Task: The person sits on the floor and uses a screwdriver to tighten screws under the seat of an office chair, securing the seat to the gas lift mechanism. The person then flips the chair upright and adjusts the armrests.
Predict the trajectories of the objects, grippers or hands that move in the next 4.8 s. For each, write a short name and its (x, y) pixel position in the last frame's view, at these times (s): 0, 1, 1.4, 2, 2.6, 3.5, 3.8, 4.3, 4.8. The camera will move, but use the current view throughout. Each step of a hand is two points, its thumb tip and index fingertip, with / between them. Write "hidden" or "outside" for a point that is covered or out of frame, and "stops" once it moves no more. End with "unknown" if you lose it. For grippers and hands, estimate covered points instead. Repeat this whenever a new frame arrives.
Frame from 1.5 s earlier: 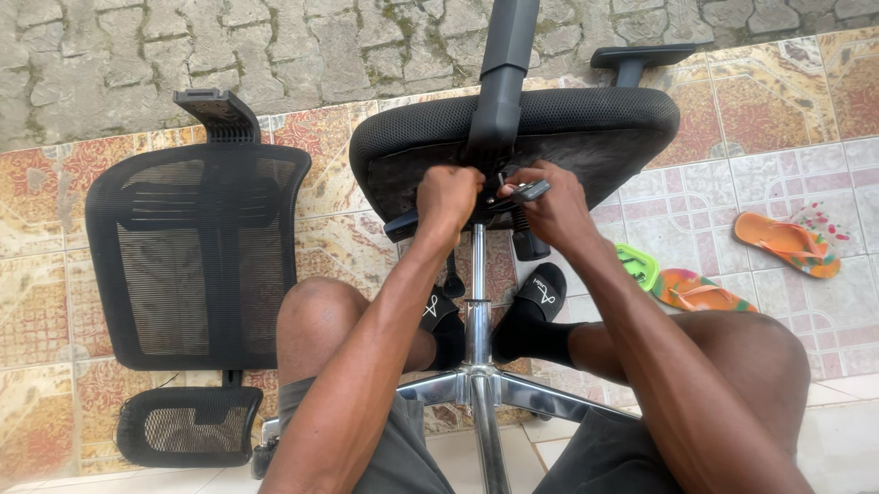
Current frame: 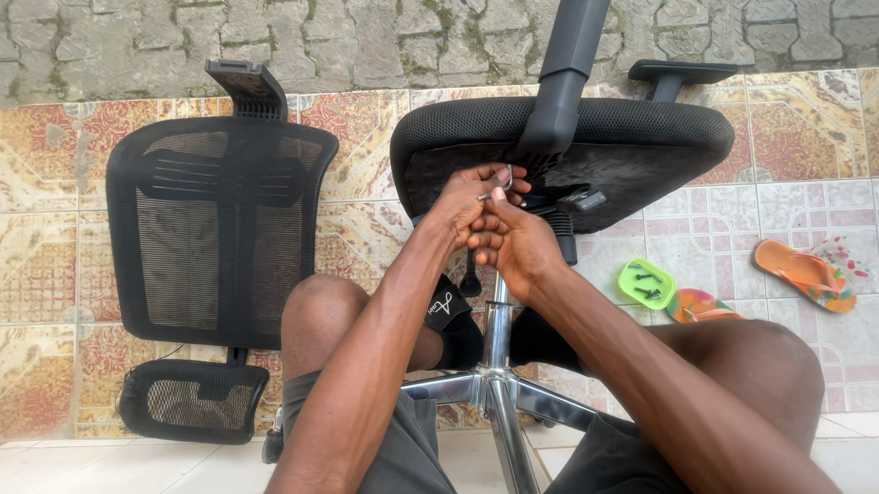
silver L-shaped hex key: (497, 188) (514, 183) (515, 173) (514, 172) (514, 174) (495, 179) (489, 179) (507, 164) (546, 165)
left hand: (506, 168)/(520, 175) (518, 187)/(512, 179) (514, 178)/(502, 164) (512, 172)/(501, 165) (508, 166)/(502, 168) (477, 165)/(479, 180) (476, 167)/(486, 186) (506, 153)/(509, 159) (532, 172)/(525, 173)
right hand: (498, 189)/(479, 210) (504, 189)/(494, 198) (515, 186)/(515, 183) (513, 177)/(502, 184) (511, 176)/(498, 187) (510, 175)/(494, 186) (511, 175)/(494, 185) (521, 174)/(496, 193) (521, 209)/(509, 236)

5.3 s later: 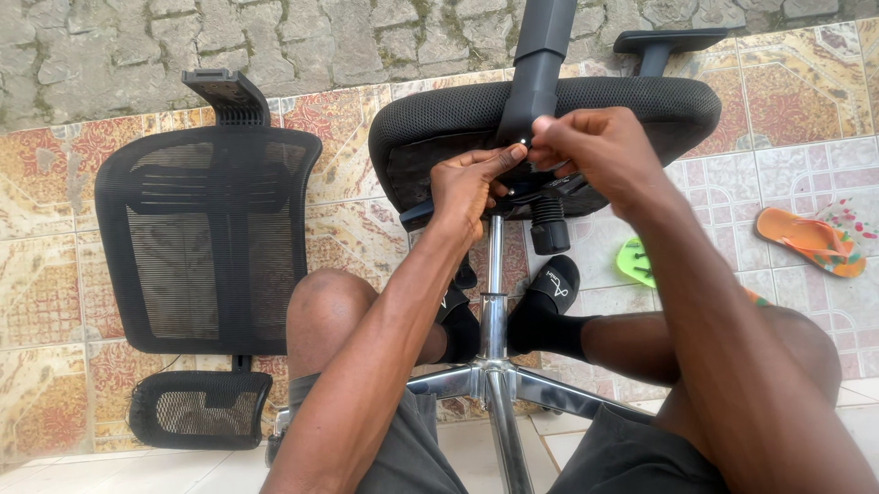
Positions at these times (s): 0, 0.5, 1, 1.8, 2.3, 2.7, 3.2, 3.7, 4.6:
silver L-shaped hex key: (523, 143) (513, 157) (504, 170) (490, 173) (482, 174) (492, 166) (461, 166) hidden hidden
left hand: (522, 153)/(512, 160) (517, 147)/(510, 168) (534, 169)/(512, 181) (475, 181)/(483, 170) (457, 174)/(472, 181) (475, 174)/(483, 170) (468, 154)/(475, 158) (497, 159)/(482, 151) (475, 151)/(499, 165)
right hand: (540, 132)/(543, 150) (531, 143)/(539, 153) (538, 164)/(540, 174) (501, 184)/(496, 196) (538, 153)/(537, 167) (531, 153)/(537, 163) (590, 107)/(575, 93) (468, 141)/(489, 140) (477, 146)/(549, 92)

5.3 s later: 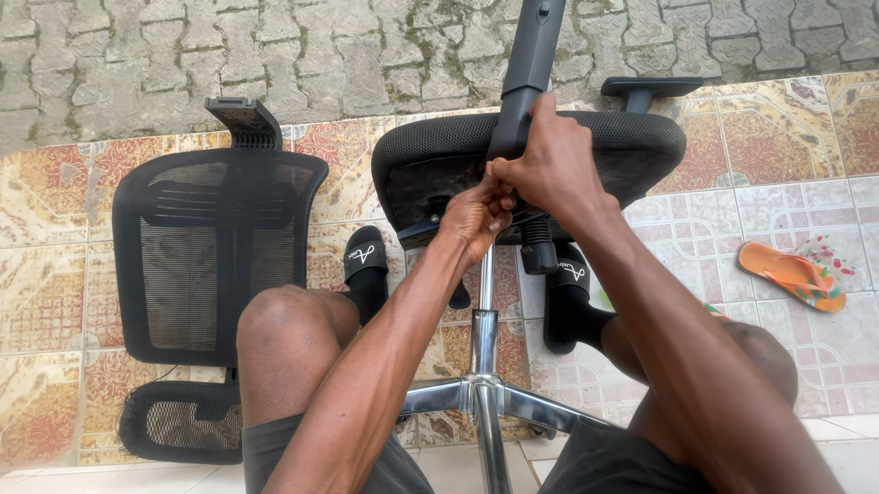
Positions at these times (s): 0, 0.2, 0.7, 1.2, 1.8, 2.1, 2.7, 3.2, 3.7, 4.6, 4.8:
silver L-shaped hex key: hidden (484, 179) (486, 181) (489, 185) (491, 189) (492, 192) (495, 192) (486, 194) (479, 201) (485, 206) (485, 208)
left hand: (489, 165)/(500, 187) (497, 165)/(500, 186) (509, 168)/(500, 190) (523, 177)/(505, 190) (522, 186)/(496, 196) (515, 189)/(489, 192) (492, 179)/(484, 188) (475, 182)/(481, 193) (486, 203)/(489, 217) (491, 196)/(487, 211) (483, 200)/(493, 208)
right hand: (496, 168)/(536, 121) (511, 165)/(551, 117) (522, 170)/(536, 162) (528, 174)/(540, 183) (530, 186)/(524, 195) (520, 190)/(516, 204) (511, 189)/(505, 201) (501, 194)/(499, 199) (516, 207)/(515, 209) (493, 207)/(494, 214) (494, 200)/(497, 206)

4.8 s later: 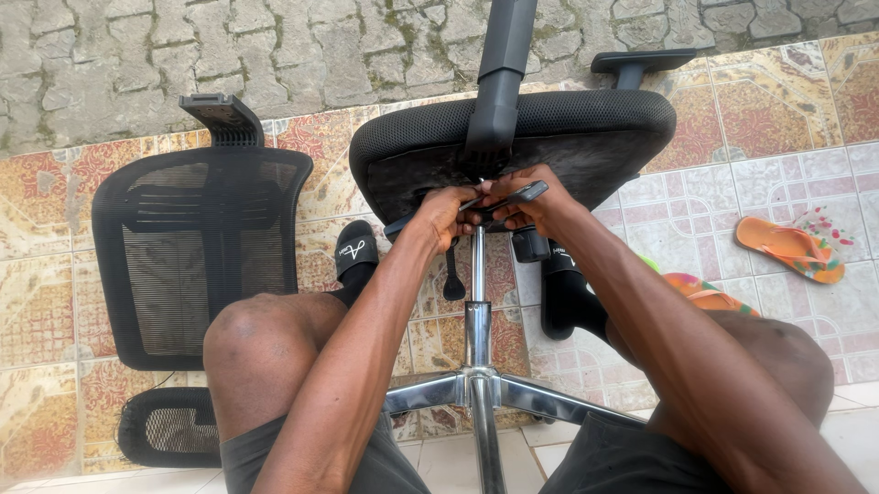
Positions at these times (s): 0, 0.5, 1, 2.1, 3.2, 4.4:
silver L-shaped hex key: (477, 196) (486, 194) (477, 197) (466, 189) (490, 176) (486, 188)
left hand: (474, 188)/(485, 196) (482, 202)/(477, 201) (464, 198)/(470, 195) (463, 188)/(464, 190) (485, 178)/(494, 182) (518, 189)/(495, 209)
right hand: (485, 188)/(489, 193) (485, 189)/(492, 196) (488, 185)/(498, 194) (491, 182)/(489, 192) (495, 182)/(500, 193) (549, 193)/(539, 186)

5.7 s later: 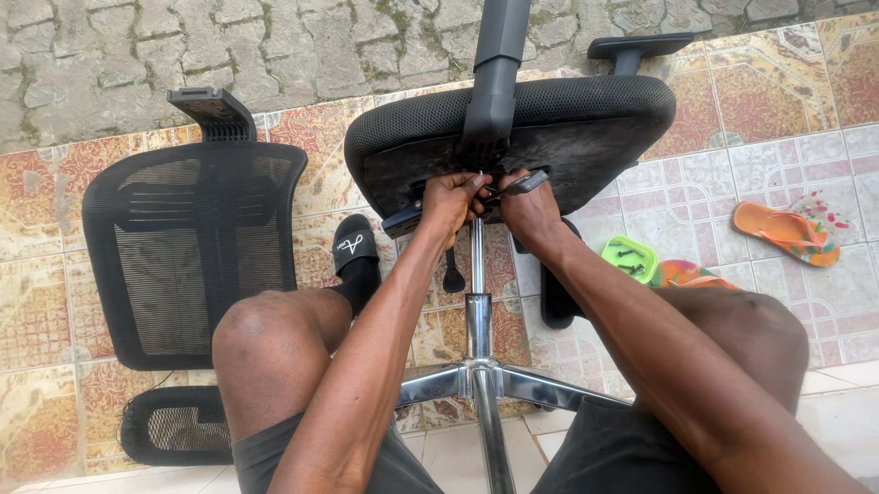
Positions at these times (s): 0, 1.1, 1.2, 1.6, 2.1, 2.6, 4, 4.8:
silver L-shaped hex key: (481, 178) (486, 180) (485, 180) (463, 182) (469, 199) (472, 193) (466, 184) (457, 182)
left hand: (481, 178)/(488, 181) (493, 181)/(491, 193) (490, 183)/(490, 195) (472, 182)/(480, 192) (476, 185)/(482, 182) (467, 192)/(459, 201) (450, 173)/(459, 175) (425, 174)/(459, 182)
right hand: (508, 197)/(507, 195) (497, 202)/(495, 202) (493, 203)/(495, 200) (482, 164)/(480, 186) (478, 187)/(492, 192) (480, 179)/(487, 193) (485, 175)/(481, 182) (482, 173)/(479, 181)

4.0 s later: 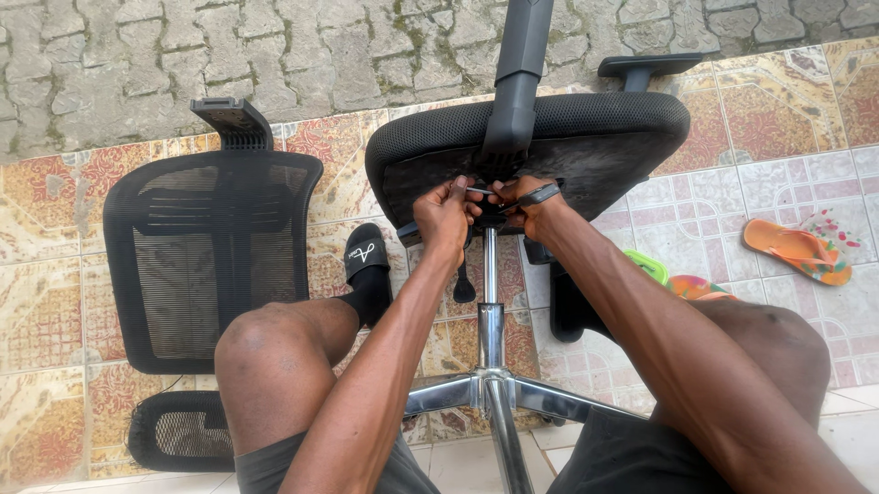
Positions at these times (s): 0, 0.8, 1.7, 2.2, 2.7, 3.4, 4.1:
silver L-shaped hex key: (478, 191) (469, 188) (459, 201) (467, 191) (485, 188) (488, 189) hidden
left hand: (463, 179)/(472, 181) (439, 179)/(471, 189) (437, 195)/(469, 213) (448, 183)/(471, 210) (465, 172)/(489, 205) (480, 175)/(486, 199) (503, 183)/(497, 196)
right hand: (497, 182)/(493, 189) (495, 180)/(491, 188) (478, 196)/(498, 201) (474, 184)/(502, 204) (482, 176)/(507, 199) (481, 177)/(509, 192) (508, 176)/(507, 189)

